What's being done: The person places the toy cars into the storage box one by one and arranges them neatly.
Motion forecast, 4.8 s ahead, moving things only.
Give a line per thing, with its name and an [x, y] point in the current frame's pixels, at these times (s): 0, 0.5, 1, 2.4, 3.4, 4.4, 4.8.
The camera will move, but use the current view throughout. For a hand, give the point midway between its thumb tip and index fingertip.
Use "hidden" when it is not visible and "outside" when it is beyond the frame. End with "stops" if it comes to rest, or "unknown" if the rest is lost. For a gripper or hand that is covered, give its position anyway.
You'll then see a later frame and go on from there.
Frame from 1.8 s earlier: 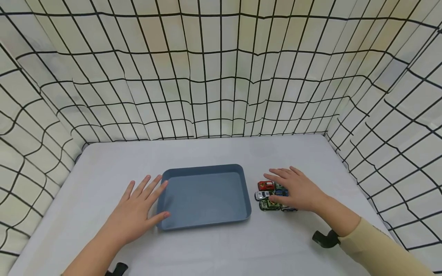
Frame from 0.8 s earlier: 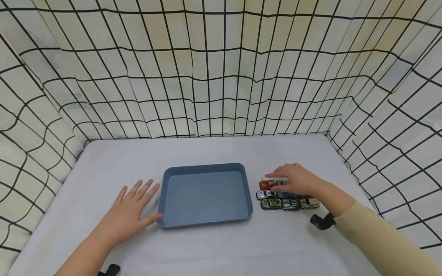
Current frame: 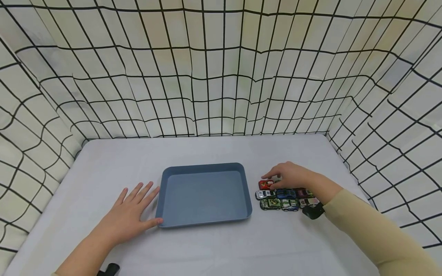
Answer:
red toy car with white markings: [267, 185] [266, 185] [266, 183] [268, 178] [235, 178] [197, 202] [186, 210]
right hand: [257, 183] [256, 184] [255, 183] [257, 177] [225, 177] [185, 200] [175, 207]

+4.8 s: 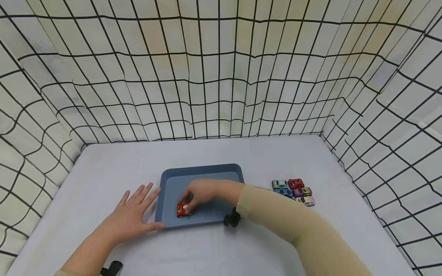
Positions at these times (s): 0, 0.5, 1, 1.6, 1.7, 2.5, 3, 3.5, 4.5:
right hand: [174, 208] [170, 211] [168, 210] [177, 201] [182, 198] [231, 187] [251, 186] [253, 191] [250, 191]

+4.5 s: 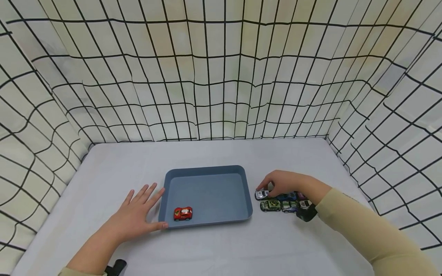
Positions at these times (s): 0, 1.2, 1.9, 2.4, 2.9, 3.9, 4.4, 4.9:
white and dark green toy police car: [264, 195] [248, 178] [211, 191] [190, 194] [187, 194] stops
right hand: [254, 193] [237, 177] [201, 188] [181, 191] [177, 192] [175, 189] [186, 182] [214, 177]

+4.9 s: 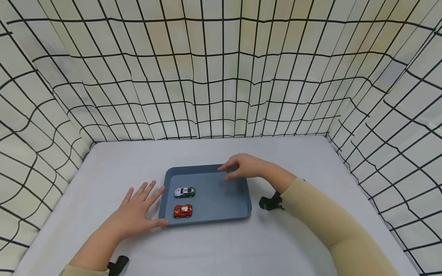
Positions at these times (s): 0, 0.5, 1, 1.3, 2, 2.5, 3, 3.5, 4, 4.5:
green camouflage toy car: [270, 203] [270, 203] [270, 203] [270, 203] [270, 203] [268, 203] [269, 193] [259, 181] [236, 174] [212, 175]
right hand: [214, 176] [243, 181] [253, 183] [256, 192] [260, 203] [259, 203] [259, 194] [249, 180] [226, 174] [203, 173]

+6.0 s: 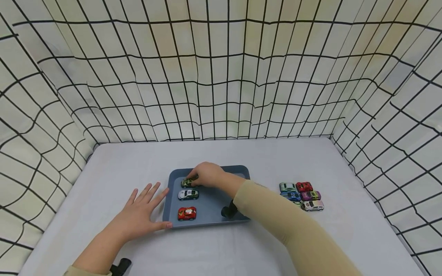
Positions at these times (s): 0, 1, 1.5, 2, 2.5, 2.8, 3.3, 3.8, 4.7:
right hand: [181, 182] [180, 178] [196, 174] [230, 173] [265, 177] [276, 179] [278, 183] stops

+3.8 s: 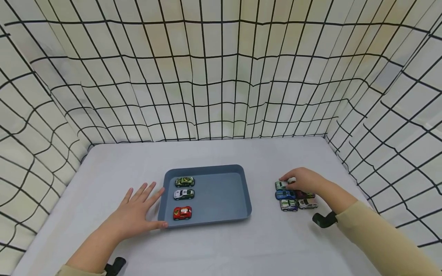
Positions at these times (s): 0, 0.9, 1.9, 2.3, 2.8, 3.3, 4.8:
pale mint green toy car: [283, 186] [283, 185] [278, 180] [267, 177] [248, 181] [223, 194] [209, 209]
right hand: [273, 184] [272, 184] [267, 179] [257, 177] [237, 180] [211, 193] [197, 208]

